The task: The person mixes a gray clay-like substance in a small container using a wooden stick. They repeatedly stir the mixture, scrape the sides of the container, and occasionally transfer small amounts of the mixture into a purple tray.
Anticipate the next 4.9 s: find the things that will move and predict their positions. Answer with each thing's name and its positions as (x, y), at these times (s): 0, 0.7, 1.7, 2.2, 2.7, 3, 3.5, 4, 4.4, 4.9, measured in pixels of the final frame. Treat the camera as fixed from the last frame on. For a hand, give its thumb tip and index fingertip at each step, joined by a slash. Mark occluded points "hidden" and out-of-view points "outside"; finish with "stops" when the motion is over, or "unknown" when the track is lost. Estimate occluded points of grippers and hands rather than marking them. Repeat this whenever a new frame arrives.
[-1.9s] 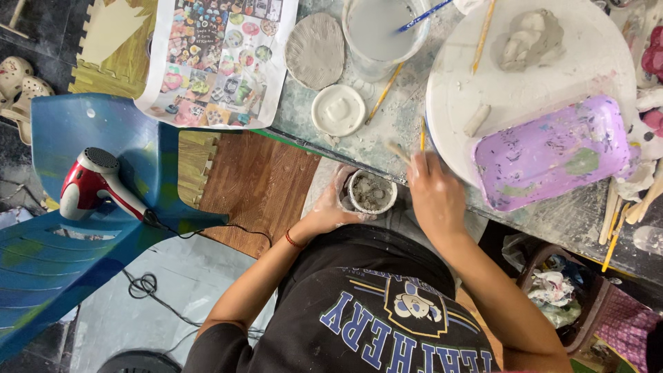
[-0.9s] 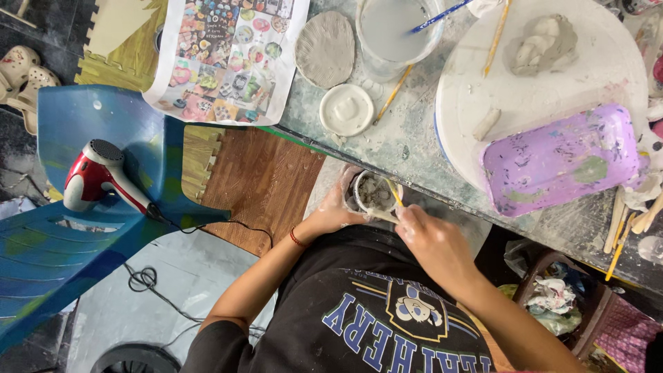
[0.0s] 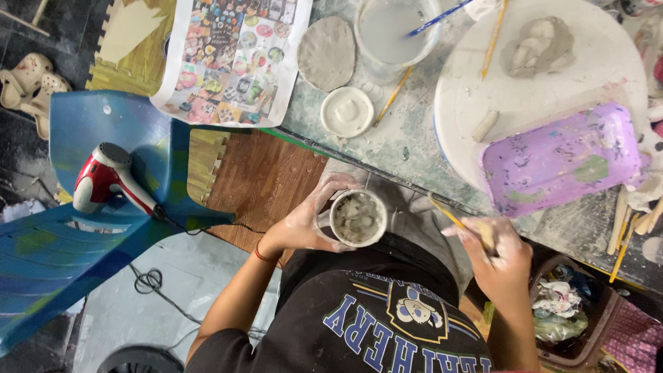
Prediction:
small white cup with blue pattern, holding gray clay: (358, 218) (441, 230) (519, 253) (509, 256) (505, 257) (504, 241) (502, 240) (507, 254) (493, 268) (500, 239)
wooden sculpting stick: (480, 230) (609, 230) (645, 223) (645, 223) (645, 223) (645, 223) outside (604, 307) (615, 303) (588, 287)
thin yellow paintbrush: (449, 214) (596, 212) stops
left hand: (348, 247)/(356, 186) (422, 265)/(442, 191) (487, 285)/(536, 222) (485, 287)/(546, 234) (475, 286)/(525, 222) (475, 272)/(520, 205) (478, 276)/(512, 203) (474, 293)/(524, 208) (465, 313)/(523, 238) (493, 278)/(519, 209)
right hand: (466, 230)/(473, 223) (594, 225)/(596, 226) (489, 269)/(554, 207) (488, 245)/(513, 216) (525, 254)/(559, 237) (605, 247)/(598, 241) (651, 256)/(655, 255) (549, 322)/(568, 311) (548, 290)/(552, 296) (563, 269)/(550, 280)

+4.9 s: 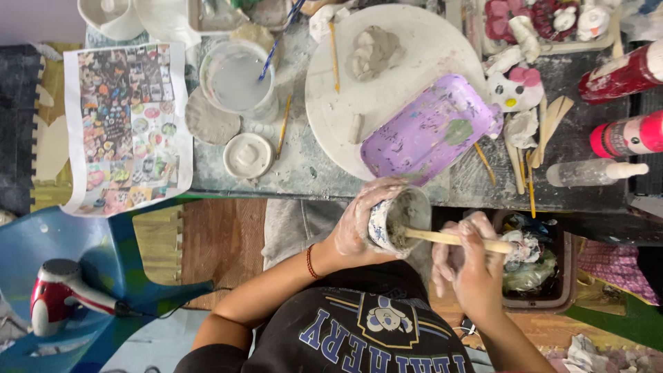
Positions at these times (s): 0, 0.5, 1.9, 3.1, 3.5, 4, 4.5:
small white cup with blue pattern, holding gray clay: (398, 221) (393, 239) (399, 245) (387, 241) (389, 239) (394, 238) (389, 222)
wooden sculpting stick: (456, 240) (430, 255) (438, 256) (428, 253) (445, 263) (448, 249) (425, 223)
left hand: (410, 256)/(395, 191) (393, 281)/(397, 204) (402, 285)/(407, 209) (386, 274)/(401, 206) (383, 267)/(401, 207) (392, 247)/(414, 208) (393, 233)/(410, 198)
right hand: (464, 227)/(458, 241) (448, 268)/(443, 252) (441, 248)/(449, 249) (473, 289)/(441, 267) (500, 296)/(462, 264) (478, 263)/(432, 235) (481, 252)/(430, 220)

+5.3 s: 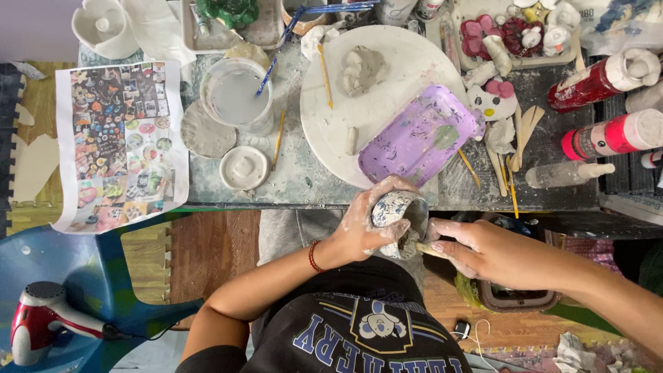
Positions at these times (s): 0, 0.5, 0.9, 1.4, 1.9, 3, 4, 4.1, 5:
small white cup with blue pattern, holding gray clay: (399, 220) (397, 226) (395, 222) (395, 223) (400, 237) (396, 246) (385, 227) stops
wooden sculpting stick: (431, 251) (427, 256) (420, 253) (424, 241) (432, 241) (436, 251) (481, 250) (444, 246) (424, 227)
left hand: (406, 229)/(414, 196) (414, 235)/(410, 188) (384, 215)/(403, 187) (376, 218)/(398, 187) (366, 238)/(408, 204) (376, 217)/(412, 217) (361, 217)/(392, 195) (371, 219)/(394, 195) (359, 212)/(390, 192)
right hand: (437, 249)/(425, 227) (424, 252)/(418, 253) (431, 261)/(434, 256) (437, 250)/(422, 228) (437, 249)/(457, 240) (457, 259)/(468, 244) (497, 276)/(487, 253) (484, 282)/(465, 244) (430, 242)/(436, 223)

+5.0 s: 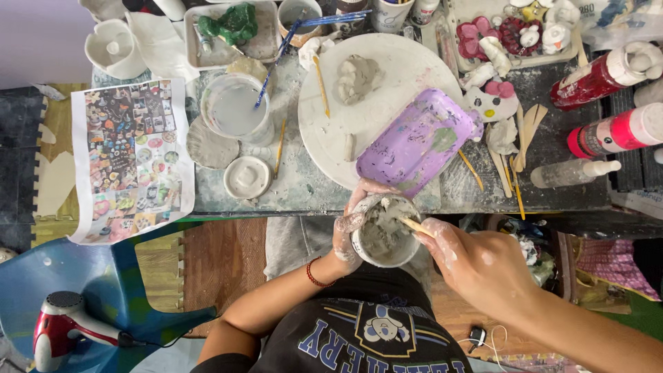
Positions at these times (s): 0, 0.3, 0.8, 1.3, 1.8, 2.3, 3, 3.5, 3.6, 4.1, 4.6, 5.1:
small white cup with blue pattern, holding gray clay: (386, 230) (393, 241) (403, 248) (394, 242) (392, 252) (393, 273) (391, 265) (369, 248) (373, 246) (379, 253) (387, 249) (372, 240)
wooden sculpting stick: (422, 228) (415, 228) (410, 265) (434, 246) (424, 235) (429, 276) (439, 267) (479, 258) (485, 262) (445, 252) (425, 254) (472, 251)
left hand: (355, 215)/(387, 194) (358, 224)/(405, 208) (392, 223)/(417, 228) (368, 202)/(414, 221) (373, 207)/(417, 224) (400, 232)/(430, 258) (382, 218)/(423, 238) (356, 207)/(391, 218) (359, 209)/(396, 218) (366, 214)/(403, 224) (374, 211)/(411, 225) (358, 200)/(396, 217)
right hand: (428, 243)/(434, 223) (463, 252)/(430, 223) (453, 288)/(426, 266) (487, 275)/(450, 243) (464, 251)/(442, 226) (474, 316)/(432, 279) (456, 274)/(446, 267) (500, 275)/(498, 266) (516, 274)/(515, 265) (470, 264)/(472, 251) (463, 277)/(461, 270) (478, 255)/(486, 253)

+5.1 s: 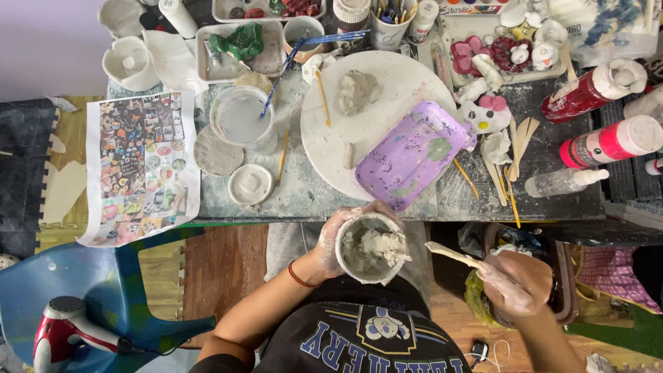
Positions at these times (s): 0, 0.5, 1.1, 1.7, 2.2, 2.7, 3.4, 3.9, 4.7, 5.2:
small white cup with blue pattern, holding gray clay: (370, 248) (367, 247) (377, 238) (384, 235) (377, 235) (383, 236) (386, 236) (378, 239) (380, 242) (380, 247)
wooden sculpting stick: (468, 260) (426, 254) (447, 288) (388, 265) (420, 259) (401, 249) (425, 255) (413, 270) (412, 256) (408, 268)
left hand: (357, 208)/(394, 225) (350, 209)/(393, 228) (358, 220)/(385, 208) (358, 234)/(377, 204) (356, 240)/(370, 210) (369, 234)/(381, 209) (346, 255)/(387, 205) (374, 245)/(386, 218) (355, 246)/(372, 220) (353, 250)/(369, 221)
right hand: (475, 264)/(482, 261) (433, 263)/(439, 259) (467, 306)/(468, 280) (396, 284)/(403, 265) (436, 278)/(443, 267) (414, 272)/(412, 253) (447, 289)/(443, 261) (421, 284)/(418, 273) (426, 274)/(427, 258) (427, 274)/(420, 266)

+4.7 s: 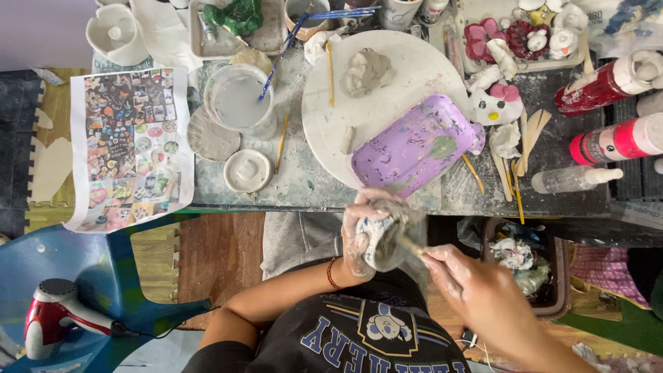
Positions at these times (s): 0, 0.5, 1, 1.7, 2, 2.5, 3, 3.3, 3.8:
small white cup with blue pattern, holding gray clay: (386, 236) (387, 242) (379, 234) (374, 223) (376, 222) (381, 225) (391, 239) (385, 236) (395, 241)
wooden sculpting stick: (417, 250) (412, 261) (410, 262) (413, 263) (418, 259) (419, 229) (416, 242) (417, 259) (441, 233)
left hand: (360, 239)/(378, 213) (359, 244)/(376, 214) (365, 237)/(387, 217) (376, 260)/(378, 230) (362, 237)/(369, 205) (360, 216)/(380, 193) (364, 204)/(408, 202) (353, 196)/(411, 207) (389, 193)/(427, 210)
right hand: (431, 269)/(433, 252) (432, 268)/(425, 259) (429, 284)/(421, 263) (427, 262)/(408, 252) (432, 272)/(425, 255) (427, 248)/(435, 234) (429, 261)/(425, 239) (451, 289)/(445, 275) (488, 272)/(470, 251)

